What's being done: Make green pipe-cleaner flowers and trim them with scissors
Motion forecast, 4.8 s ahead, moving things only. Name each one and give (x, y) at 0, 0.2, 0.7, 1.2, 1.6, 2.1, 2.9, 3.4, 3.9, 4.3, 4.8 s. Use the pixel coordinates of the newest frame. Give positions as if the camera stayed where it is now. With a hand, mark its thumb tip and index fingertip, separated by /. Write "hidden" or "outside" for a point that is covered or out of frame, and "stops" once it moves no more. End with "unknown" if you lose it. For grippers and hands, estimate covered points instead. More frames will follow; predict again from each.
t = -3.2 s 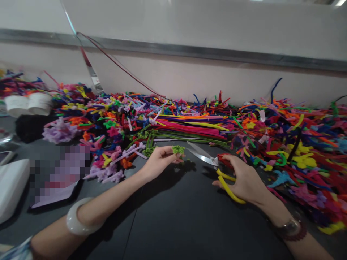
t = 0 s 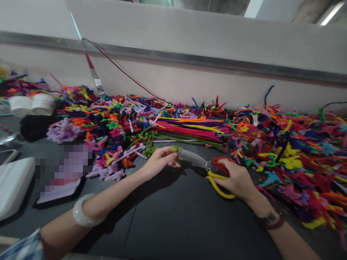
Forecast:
scissors with red and yellow handles: (209, 166) (210, 167) (211, 161) (210, 165) (210, 165) (213, 160) (208, 167) (208, 166) (211, 165) (213, 160) (210, 163)
right hand: (210, 176)/(216, 163) (211, 176)/(216, 164) (211, 172)/(215, 157) (212, 173)/(216, 161) (211, 174)/(216, 161) (213, 171)/(217, 157) (211, 176)/(214, 164) (211, 176)/(215, 164) (214, 172)/(218, 162) (214, 169)/(220, 155) (214, 170)/(220, 161)

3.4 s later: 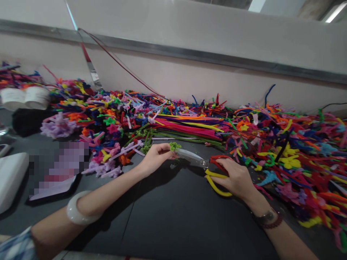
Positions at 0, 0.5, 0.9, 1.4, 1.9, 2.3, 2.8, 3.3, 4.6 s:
scissors with red and yellow handles: (207, 165) (211, 163) (213, 159) (209, 162) (208, 162) (208, 162) (210, 160) (220, 162) (209, 169)
right hand: (210, 175)/(214, 162) (213, 171)/(217, 160) (213, 168)/(219, 154) (213, 169)/(219, 159) (213, 169)/(218, 159) (213, 169)/(218, 159) (213, 169)/(219, 160) (215, 168)/(220, 163) (207, 181)/(214, 170)

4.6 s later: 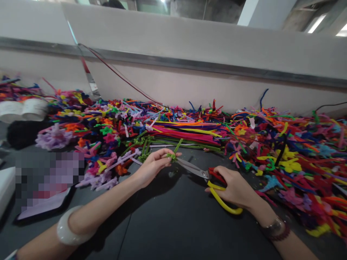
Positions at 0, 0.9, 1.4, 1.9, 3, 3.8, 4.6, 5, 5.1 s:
scissors with red and yellow handles: (208, 176) (208, 177) (209, 175) (209, 176) (211, 172) (208, 176) (215, 171) (208, 176) (207, 176)
right hand: (207, 189)/(213, 177) (207, 190)/(215, 180) (207, 187)/(217, 180) (208, 188)/(215, 178) (212, 182)/(214, 167) (207, 189)/(212, 176) (212, 180)/(214, 164) (207, 190)/(211, 174) (208, 190)/(211, 175)

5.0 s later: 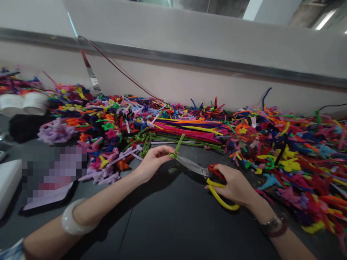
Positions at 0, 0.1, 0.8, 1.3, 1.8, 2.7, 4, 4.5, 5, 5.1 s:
right hand: (207, 186)/(211, 171) (207, 186)/(211, 172) (210, 179)/(214, 167) (209, 180)/(213, 165) (209, 180)/(213, 166) (211, 176)/(215, 164) (210, 181)/(213, 168) (209, 181)/(214, 170) (210, 179)/(213, 163) (210, 180)/(213, 164)

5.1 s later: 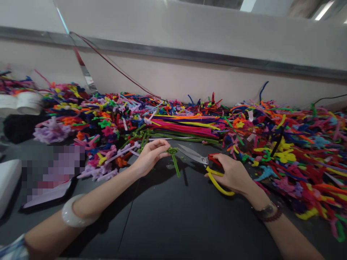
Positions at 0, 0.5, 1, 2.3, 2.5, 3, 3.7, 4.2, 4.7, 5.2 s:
left hand: (169, 146)/(169, 146) (171, 148)/(169, 145) (172, 153)/(171, 144) (173, 153)/(172, 146) (172, 154)/(171, 145) (172, 153)/(171, 147) (171, 156)/(171, 150) stops
right hand: (208, 173)/(210, 157) (207, 174)/(210, 159) (206, 175)/(209, 161) (208, 169)/(212, 154) (207, 172)/(210, 157) (206, 174)/(209, 158) (207, 176)/(212, 166) (208, 178)/(210, 166) (207, 181)/(209, 168) (206, 180)/(211, 170)

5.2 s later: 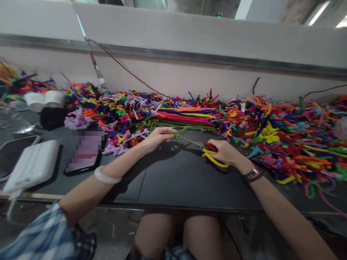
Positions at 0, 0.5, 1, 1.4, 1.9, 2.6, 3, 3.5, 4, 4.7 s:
right hand: (204, 155)/(208, 149) (206, 151)/(208, 140) (205, 156)/(206, 143) (205, 155)/(205, 144) (206, 154)/(207, 146) (205, 155)/(207, 144) (204, 155)/(207, 145) stops

